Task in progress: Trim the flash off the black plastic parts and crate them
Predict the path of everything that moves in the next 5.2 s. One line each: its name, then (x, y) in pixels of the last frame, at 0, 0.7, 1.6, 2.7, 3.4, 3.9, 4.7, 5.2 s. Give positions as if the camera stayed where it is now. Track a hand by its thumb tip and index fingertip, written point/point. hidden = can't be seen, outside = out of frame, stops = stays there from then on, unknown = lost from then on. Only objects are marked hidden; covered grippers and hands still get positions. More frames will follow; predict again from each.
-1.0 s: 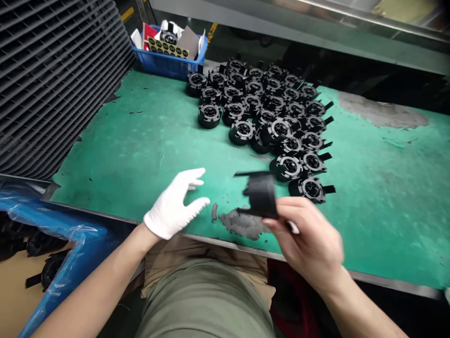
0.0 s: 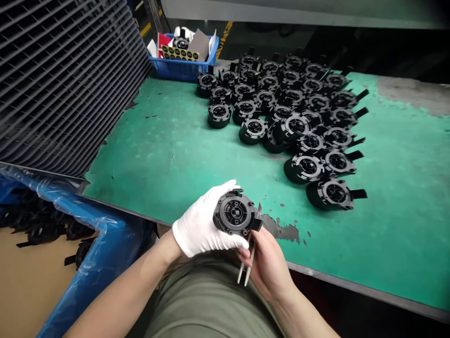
round black plastic part: (235, 214) (231, 217) (228, 216) (222, 216) (234, 207) (237, 207) (238, 208) (236, 203)
metal trimming knife: (249, 252) (249, 255) (248, 251) (249, 246) (268, 209) (261, 205) (257, 207) (262, 200)
left hand: (247, 249)/(234, 183) (244, 258)/(231, 187) (243, 256)/(229, 190) (233, 247)/(227, 191) (236, 223)/(235, 185) (238, 219)/(248, 190) (242, 219)/(246, 192) (232, 218)/(233, 180)
right hand: (246, 221)/(246, 235) (252, 223)/(244, 242) (248, 221)/(242, 240) (245, 223)/(236, 237) (278, 221)/(266, 201) (271, 210)/(260, 200) (276, 208)/(258, 204) (274, 202)/(262, 196)

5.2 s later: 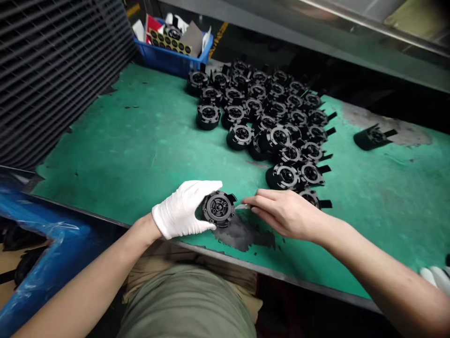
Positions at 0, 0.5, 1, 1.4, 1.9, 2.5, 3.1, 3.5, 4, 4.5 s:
round black plastic part: (219, 208) (218, 203) (203, 196) (219, 210) (228, 219) (198, 215) (191, 225) (185, 210) (179, 216) (181, 219)
metal trimming knife: (244, 206) (250, 206) (244, 206) (241, 214) (263, 211) (227, 213) (217, 219) (216, 215) (210, 215) (195, 222)
left hand: (214, 223)/(218, 184) (226, 222)/(213, 182) (196, 205)/(189, 176) (208, 227)/(205, 208) (222, 237)/(246, 207) (198, 237)/(214, 189) (191, 234)/(208, 209) (186, 229)/(188, 192) (182, 225)/(190, 197) (179, 225)/(189, 201)
right hand: (256, 208)/(245, 201) (249, 214)/(243, 196) (246, 216)/(239, 200) (234, 217)/(232, 200) (261, 213)/(254, 204) (234, 224)/(227, 212) (228, 228)/(222, 217) (224, 226)/(218, 217) (218, 227)/(210, 214) (206, 230)/(200, 221)

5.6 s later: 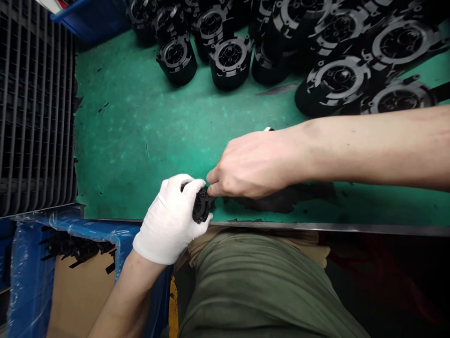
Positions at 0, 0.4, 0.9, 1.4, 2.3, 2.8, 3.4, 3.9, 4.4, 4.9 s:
right hand: (230, 189)/(228, 197) (213, 190)/(228, 196) (239, 200)/(234, 204) (218, 194)/(223, 195) (222, 191)/(223, 194) (220, 195)/(222, 195) (217, 141)/(245, 161) (204, 183)/(227, 181) (238, 124)/(243, 151) (238, 212)/(236, 219)

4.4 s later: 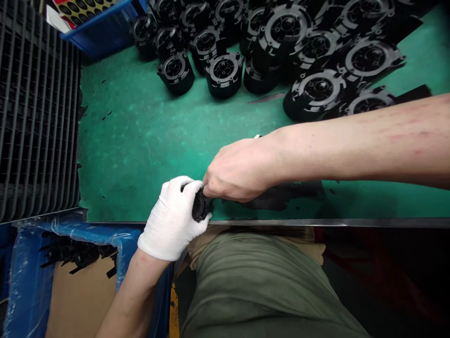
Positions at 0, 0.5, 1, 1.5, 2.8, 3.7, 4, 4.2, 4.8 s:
round black plastic part: (200, 204) (201, 203) (201, 203) (200, 203) (206, 204) (208, 201) stops
metal trimming knife: hidden (210, 203) (212, 203) (213, 208) (232, 186) (216, 188) (217, 189) (218, 192) (217, 213)
left hand: (203, 207)/(202, 187) (201, 207)/(202, 187) (201, 208)/(201, 185) (201, 208)/(202, 184) (213, 219)/(198, 185) (215, 210)/(206, 197) (213, 208)/(208, 185) (212, 208)/(209, 191) (210, 211)/(207, 185)
right hand: (234, 129)/(239, 154) (235, 210)/(233, 216) (235, 211)/(235, 218) (233, 219)/(227, 217) (229, 197)/(215, 181) (232, 193)/(229, 190) (241, 194)/(234, 196) (239, 195)/(234, 198) (237, 219)/(227, 213)

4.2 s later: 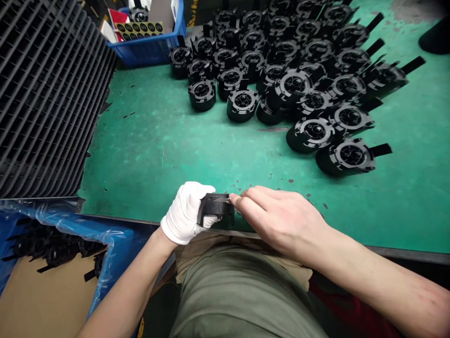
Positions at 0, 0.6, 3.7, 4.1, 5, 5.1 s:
metal trimming knife: (227, 200) (225, 219) (403, 126) (410, 150) (286, 57) (281, 60)
round black plastic part: (202, 95) (202, 95) (202, 95) (202, 95) (210, 98) (210, 101)
round black plastic part: (292, 88) (292, 88) (292, 88) (292, 88) (294, 78) (292, 82)
right hand: (247, 205)/(241, 207) (243, 226)/(234, 220) (384, 135)/(389, 142) (399, 153)/(388, 159) (296, 65)/(288, 66) (298, 61)/(296, 65)

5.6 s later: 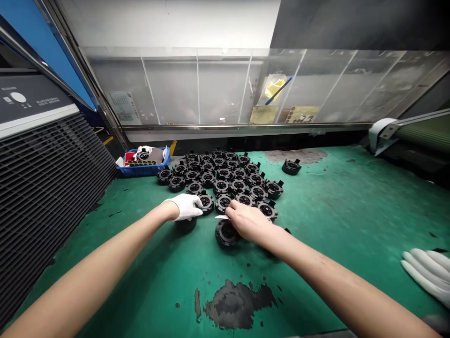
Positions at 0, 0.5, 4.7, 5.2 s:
right hand: (232, 216)/(232, 219) (220, 223)/(225, 218) unknown

